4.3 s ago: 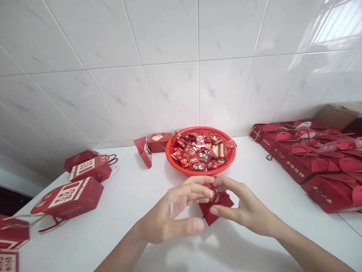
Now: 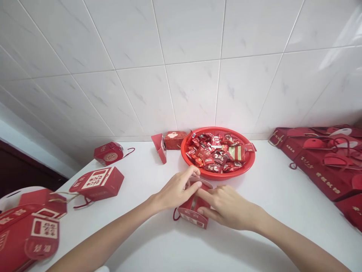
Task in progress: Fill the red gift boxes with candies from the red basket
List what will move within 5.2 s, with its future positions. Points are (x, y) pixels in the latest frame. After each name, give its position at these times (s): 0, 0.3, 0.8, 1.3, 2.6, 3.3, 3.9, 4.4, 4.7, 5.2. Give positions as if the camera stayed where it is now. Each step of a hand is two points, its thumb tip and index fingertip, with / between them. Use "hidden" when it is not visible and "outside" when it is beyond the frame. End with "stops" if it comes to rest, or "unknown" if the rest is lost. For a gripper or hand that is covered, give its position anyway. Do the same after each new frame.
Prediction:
red gift box with cream label and white interior: (195, 206) (199, 207) (207, 201) (211, 202) stops
dark red candy packet with gold print: hidden hidden hidden hidden (221, 147) (216, 149) (224, 141) (223, 135) (223, 135) (229, 136)
left hand: (199, 181)/(199, 177) (205, 192)/(209, 194) (190, 190)/(206, 181) (185, 197)/(198, 188) (201, 146)/(204, 146) (211, 149)/(197, 153) (207, 162)/(207, 156) (202, 168)/(211, 162) (207, 164)/(208, 163) (203, 151)/(203, 153)
right hand: (199, 210)/(202, 204) (206, 207)/(206, 201) (229, 202)/(231, 199) (236, 195)/(245, 195) (218, 150)/(219, 149) (211, 150)/(210, 146) (220, 143)/(224, 140) (223, 141)/(225, 133) (224, 140)/(225, 132) (228, 139)/(231, 134)

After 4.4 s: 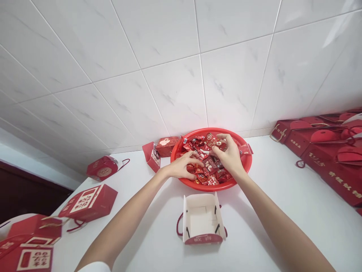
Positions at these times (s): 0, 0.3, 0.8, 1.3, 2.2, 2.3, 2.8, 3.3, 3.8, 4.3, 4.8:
dark red candy packet with gold print: (213, 140) (214, 140) (219, 141) (227, 138) (232, 138) (232, 138) (232, 136) (231, 138) (237, 137) (243, 136) (244, 137)
left hand: (194, 179)/(204, 170) (200, 174)/(202, 171) (194, 159)/(195, 161) (224, 173)/(231, 175) (226, 177)/(233, 167) (223, 177)/(232, 168) (218, 160)/(224, 156) (222, 153)/(220, 150) (207, 144)/(210, 144) (231, 172)/(234, 164) (212, 141)/(213, 141)
right hand: (214, 147)/(215, 137) (215, 145)/(216, 135) (218, 145)/(222, 139) (226, 141)/(232, 138) (231, 141)/(238, 139) (232, 141)/(239, 139) (232, 140)/(238, 138) (230, 141)/(236, 138) (234, 141)/(241, 139) (240, 140)/(247, 139) (241, 140)/(248, 141)

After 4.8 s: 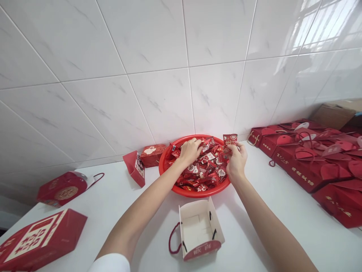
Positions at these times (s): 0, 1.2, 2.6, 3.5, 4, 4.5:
dark red candy packet with gold print: (230, 142) (218, 144) (220, 146) (212, 151) stops
left hand: (201, 147)/(201, 147) (202, 146)/(204, 141) (197, 151)/(203, 148) (196, 151)/(197, 151) (194, 149)/(194, 148) (195, 152)/(197, 148)
right hand: (229, 145)/(234, 145) (219, 147)/(223, 144) (221, 147)/(225, 144) (209, 151)/(211, 144) stops

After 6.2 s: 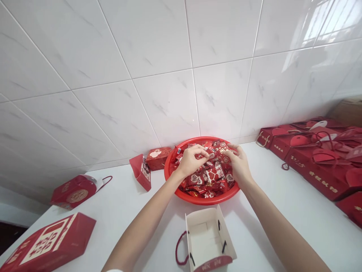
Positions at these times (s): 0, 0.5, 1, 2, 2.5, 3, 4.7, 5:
left hand: (208, 158)/(209, 159) (205, 156)/(203, 153) (207, 152)/(208, 149) (205, 164)/(202, 152) (204, 167)/(203, 156) (203, 169)/(202, 158) unknown
right hand: (223, 150)/(227, 145) (209, 158)/(209, 163) (210, 159)/(209, 160) (212, 157)/(211, 161) (213, 156)/(212, 161) (211, 158)/(212, 164) (218, 149)/(219, 152) (217, 151)/(218, 154)

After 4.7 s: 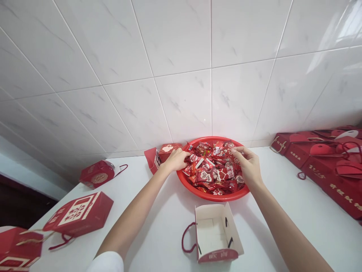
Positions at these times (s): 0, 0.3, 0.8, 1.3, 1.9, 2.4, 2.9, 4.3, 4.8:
orange-red candy packet: hidden hidden (196, 156) (204, 155) (197, 163) (198, 172) hidden hidden hidden
right hand: (231, 149)/(231, 152) (229, 150)/(229, 153) (226, 153)/(224, 150) (224, 155)/(226, 146) (223, 156)/(226, 150) (219, 158)/(223, 156) (223, 153)/(226, 155) (233, 147)/(234, 148) (229, 149)/(231, 152)

